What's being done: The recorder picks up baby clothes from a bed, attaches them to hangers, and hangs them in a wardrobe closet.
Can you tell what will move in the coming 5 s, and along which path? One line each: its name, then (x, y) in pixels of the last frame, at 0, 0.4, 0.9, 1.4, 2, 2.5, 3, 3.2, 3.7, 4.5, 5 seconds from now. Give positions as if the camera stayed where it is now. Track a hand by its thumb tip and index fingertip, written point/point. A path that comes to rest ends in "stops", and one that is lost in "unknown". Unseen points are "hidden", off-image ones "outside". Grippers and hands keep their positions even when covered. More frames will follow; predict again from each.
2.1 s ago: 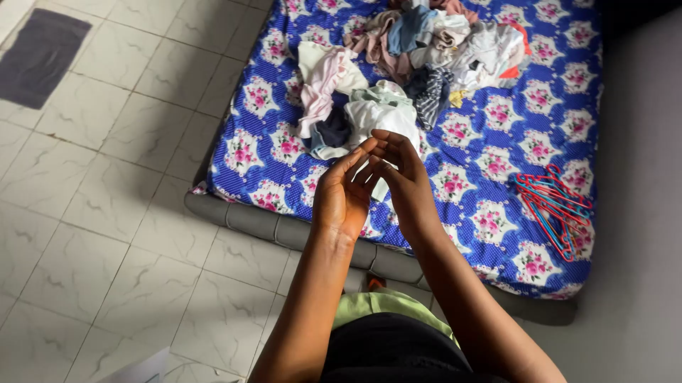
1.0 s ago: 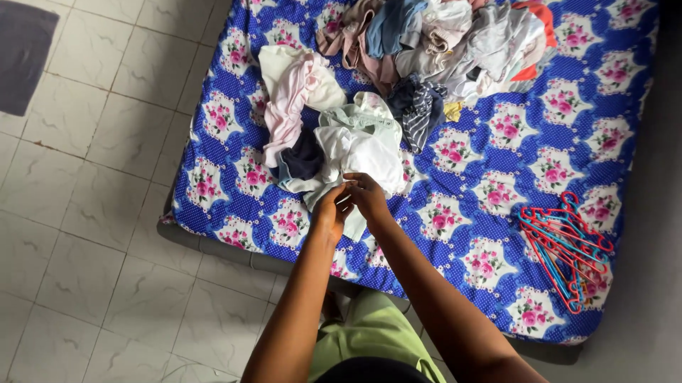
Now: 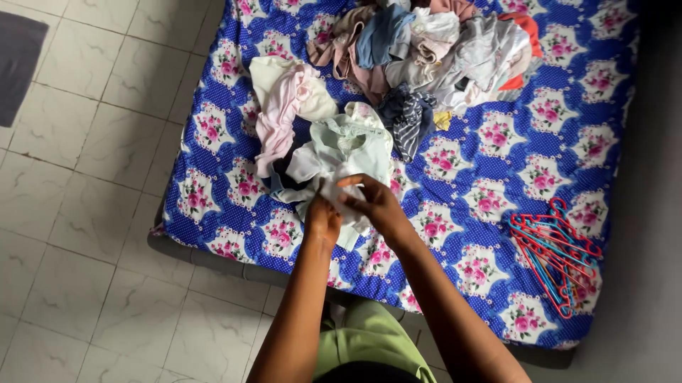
white baby garment: (350, 181) (355, 213) (384, 270) (397, 268) (395, 276) (400, 253) (370, 217) (366, 206) (354, 196) (353, 160) (353, 160)
pale green baby shirt: (350, 138) (350, 138) (350, 138) (350, 138) (350, 138) (350, 138) (350, 138) (350, 138) (372, 136) (386, 157) (399, 139)
cream lace baby dress: (362, 112) (362, 112) (362, 112) (362, 112) (362, 112) (362, 112) (362, 112) (362, 112) (391, 121) (400, 199) (473, 163)
left hand: (319, 181)/(338, 180) (318, 198)/(343, 190) (376, 240)/(395, 241) (384, 253)/(396, 250) (394, 254)/(410, 257) (385, 237)/(399, 248) (304, 206)/(329, 195) (304, 196)/(321, 190) (342, 179)/(338, 180) (383, 184)/(383, 179) (414, 172)/(400, 164)
right hand: (343, 198)/(341, 186) (352, 236)/(353, 224) (378, 263)/(374, 257) (409, 275)/(401, 273) (406, 266)/(395, 265) (413, 264)/(403, 257) (442, 215)/(433, 209) (431, 190)/(424, 190) (359, 184)/(352, 175) (414, 162)/(404, 165) (507, 167)/(502, 155)

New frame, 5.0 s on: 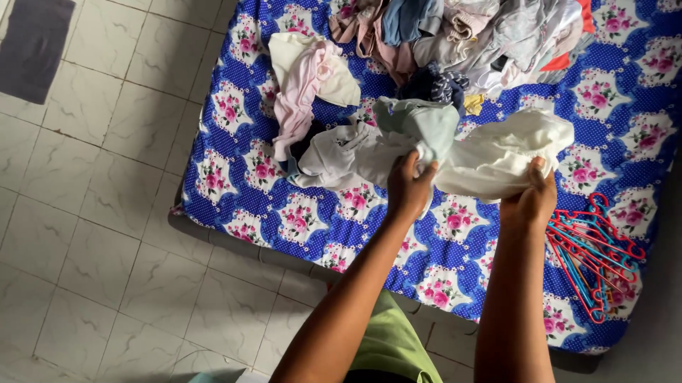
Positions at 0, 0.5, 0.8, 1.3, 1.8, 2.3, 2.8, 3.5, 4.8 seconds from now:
pale green baby shirt: (419, 128) (463, 273) stops
cream lace baby dress: (501, 154) (455, 174) (444, 187) (411, 231) (458, 277) (512, 347) (536, 312) (529, 325) (505, 325)
left hand: (435, 163)/(420, 153) (389, 170)/(377, 145) (369, 171)/(379, 154) (415, 247)/(417, 221) (423, 270)/(410, 232) (480, 280)/(483, 279) (489, 279)/(495, 270) (522, 320)/(525, 316) (485, 306)/(507, 298)
right hand: (539, 160)/(535, 147) (506, 176)/(496, 158) (513, 201)/(491, 176) (463, 254)/(460, 231) (509, 292)/(497, 279) (556, 361)/(533, 307) (552, 342)/(561, 316) (553, 337)/(549, 322) (548, 324)/(524, 304)

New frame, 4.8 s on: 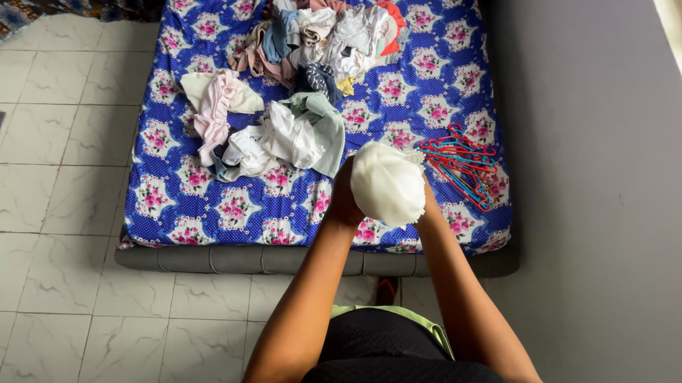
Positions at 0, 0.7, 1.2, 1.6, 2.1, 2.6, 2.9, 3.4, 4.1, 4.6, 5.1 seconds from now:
cream lace baby dress: (387, 184) (372, 134) (374, 131) (394, 128) (380, 154) (377, 157) (391, 160) (371, 152) (374, 154) (361, 140) (373, 175)
left hand: (354, 154)/(369, 150) (340, 132)/(349, 126) (342, 130)/(355, 120) (369, 135)/(382, 131) (362, 142)/(361, 129) (325, 145)/(326, 135) (381, 172)/(373, 154) (351, 153)/(348, 132) (308, 135)/(334, 132) (345, 122)/(370, 123) (357, 143)/(338, 130)
right hand: (405, 164)/(391, 164) (387, 166)/(387, 164) (372, 172)/(379, 165) (387, 162)/(396, 158) (409, 158)/(406, 154) (412, 156)/(417, 153) (423, 141)/(410, 142) (379, 154)/(393, 121) (429, 131)/(426, 117) (402, 122)/(405, 119) (376, 156)/(390, 140)

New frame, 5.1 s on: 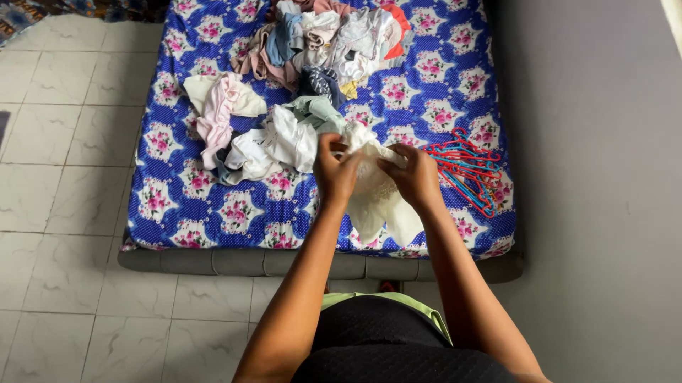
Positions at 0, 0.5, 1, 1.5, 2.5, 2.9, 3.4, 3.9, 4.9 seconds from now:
cream lace baby dress: (375, 183) (365, 186) (368, 171) (371, 185) (398, 181) (386, 174) (378, 153) (372, 161) (386, 163)
left hand: (359, 152)/(341, 138) (331, 148)/(335, 144) (347, 146)/(358, 139) (357, 151)/(368, 147) (356, 154)/(349, 153) (359, 157)/(349, 142) (353, 155)/(339, 97) (334, 144)/(331, 126) (367, 123)/(382, 136)
right hand: (378, 164)/(392, 149) (382, 175)/(379, 161) (386, 155)/(387, 144) (375, 152)/(388, 134) (403, 145)/(427, 150) (412, 141)/(436, 145) (438, 136)/(429, 129) (424, 145)/(419, 141) (392, 152)/(399, 155)

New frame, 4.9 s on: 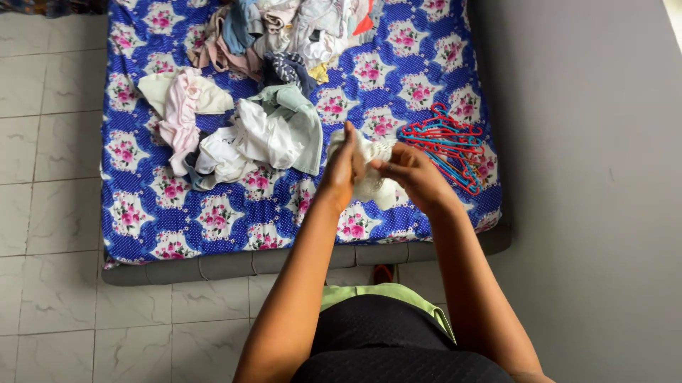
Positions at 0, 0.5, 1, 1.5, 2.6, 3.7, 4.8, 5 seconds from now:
cream lace baby dress: (370, 170) (365, 130) (361, 122) (350, 128) (359, 99) (349, 128) (342, 147) (351, 148)
red plastic hanger: hidden hidden hidden (413, 129) (383, 79) (398, 111) (397, 126) (409, 125)
left hand: (345, 129)/(363, 138) (347, 126)/(352, 120) (350, 115)/(354, 114) (340, 123)/(343, 127) (355, 106)/(368, 105) (333, 129)/(335, 117) (316, 125)/(329, 116) (341, 125)/(347, 121)
right hand: (374, 162)/(382, 162) (394, 160)/(396, 162) (407, 121)/(402, 121) (392, 121)/(397, 119) (369, 106)/(378, 87) (391, 107)/(392, 112) (394, 130)/(397, 106) (393, 148)/(393, 126)

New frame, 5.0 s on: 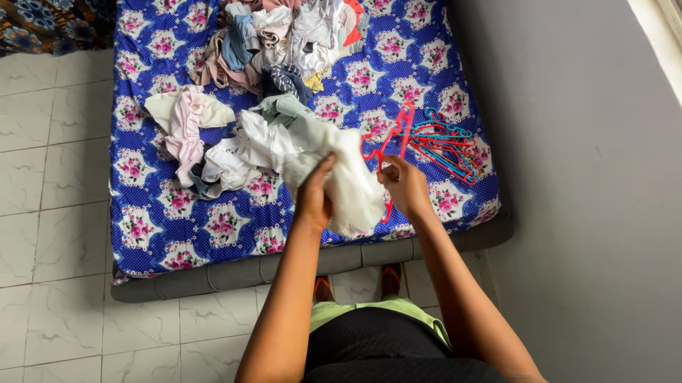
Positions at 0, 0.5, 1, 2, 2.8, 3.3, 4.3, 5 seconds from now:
cream lace baby dress: (341, 179) (348, 180) (344, 183) (361, 182) (358, 187) (364, 189) (382, 161) (341, 168)
red plastic hanger: (396, 154) (388, 162) (343, 130) (360, 118) (373, 124) (384, 123) (333, 167) (305, 145)
left hand: (330, 158)/(336, 153) (365, 166)/(354, 183) (352, 165)/(342, 183) (344, 175)/(339, 167) (352, 182)/(342, 167) (356, 193)/(349, 168) (327, 171)/(328, 165) (316, 163)/(306, 146)
right hand: (382, 177)/(382, 156) (384, 185)/(379, 184) (384, 160)/(376, 170) (388, 183)/(395, 154) (365, 157)/(368, 155) (374, 161)/(353, 135) (428, 128)/(429, 98) (369, 186)/(375, 175)

